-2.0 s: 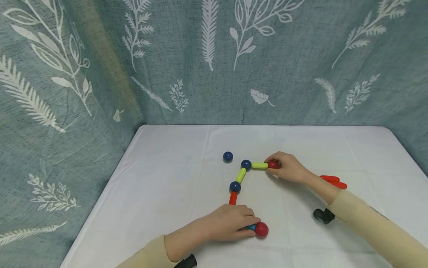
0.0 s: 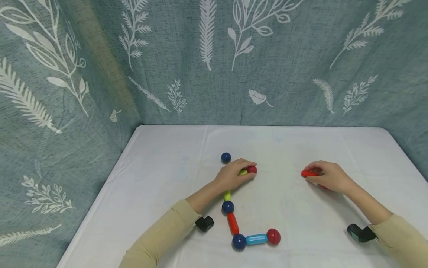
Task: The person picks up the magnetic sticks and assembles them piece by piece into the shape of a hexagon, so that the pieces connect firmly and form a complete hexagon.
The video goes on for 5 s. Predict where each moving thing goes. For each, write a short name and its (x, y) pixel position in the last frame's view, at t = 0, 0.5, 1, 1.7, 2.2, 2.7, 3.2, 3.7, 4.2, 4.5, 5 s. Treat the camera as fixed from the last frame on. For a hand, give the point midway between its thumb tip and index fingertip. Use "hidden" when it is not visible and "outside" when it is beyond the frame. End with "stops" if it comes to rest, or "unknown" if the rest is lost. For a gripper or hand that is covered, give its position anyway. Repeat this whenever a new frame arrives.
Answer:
multicolored magnetic stick and ball assembly: (228, 207) (228, 208) (227, 210) (221, 217) stops
red magnetic stick: (311, 173) (270, 172) (263, 172) (250, 174) (248, 174) (248, 174) (249, 174) (248, 174) (252, 171) stops
dark blue magnetic ball: (226, 158) (226, 158) (226, 158) (226, 158) (226, 158) (238, 154) (263, 170) stops
left hand: (246, 169) (246, 169) (243, 169) (243, 174) (239, 175) (240, 174) (240, 174) (240, 175) (252, 170) stops
right hand: (294, 173) (255, 171) (254, 171) (248, 168) (221, 152) (228, 153) (251, 169) (250, 172) (256, 172) (278, 173) (319, 187)

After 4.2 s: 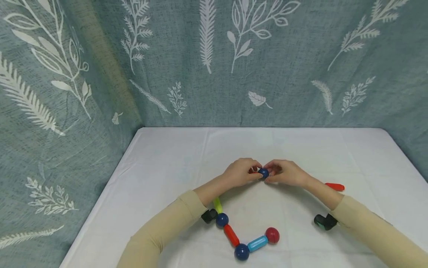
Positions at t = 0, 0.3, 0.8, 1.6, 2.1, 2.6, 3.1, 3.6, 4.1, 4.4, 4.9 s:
multicolored magnetic stick and ball assembly: (222, 220) (222, 220) (222, 219) (222, 220) (222, 220) (226, 200) (230, 175) stops
red magnetic stick: (252, 172) (252, 171) (252, 171) (252, 173) (258, 172) (264, 171) (277, 167) stops
dark blue magnetic ball: (263, 173) (264, 173) (264, 172) (264, 173) (263, 173) (277, 171) (289, 174) stops
red magnetic stick: (335, 187) (335, 187) (333, 187) (276, 180) (273, 177) (289, 187) stops
left hand: (252, 171) (251, 171) (251, 171) (251, 172) (257, 185) (260, 228) (247, 218) (229, 217) (231, 216) (245, 211) (244, 202)
right hand: (256, 173) (278, 173) (319, 187) (265, 179) (257, 173) (262, 172) (277, 181) stops

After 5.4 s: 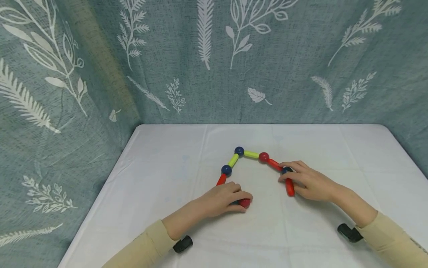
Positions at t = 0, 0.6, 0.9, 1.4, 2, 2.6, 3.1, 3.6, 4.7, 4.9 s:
multicolored magnetic stick and ball assembly: (226, 170) (226, 170) (226, 171) (226, 170) (226, 171) (226, 172) (233, 176) (236, 163) stops
red magnetic stick: (275, 165) (274, 165) (274, 165) (274, 165) (274, 165) (275, 165) (269, 168) (270, 172) (274, 168) (275, 168)
dark blue magnetic ball: (287, 172) (286, 172) (286, 172) (286, 172) (286, 172) (287, 173) (277, 178) (278, 180) hidden hidden
red magnetic stick: (289, 187) (289, 187) (289, 187) (289, 185) (289, 185) (290, 188) (271, 192) (270, 194) (274, 194) (276, 194)
left hand: (239, 203) (237, 205) (233, 206) (230, 204) (224, 204) (235, 207) (251, 205) (246, 177) (229, 199) (231, 196)

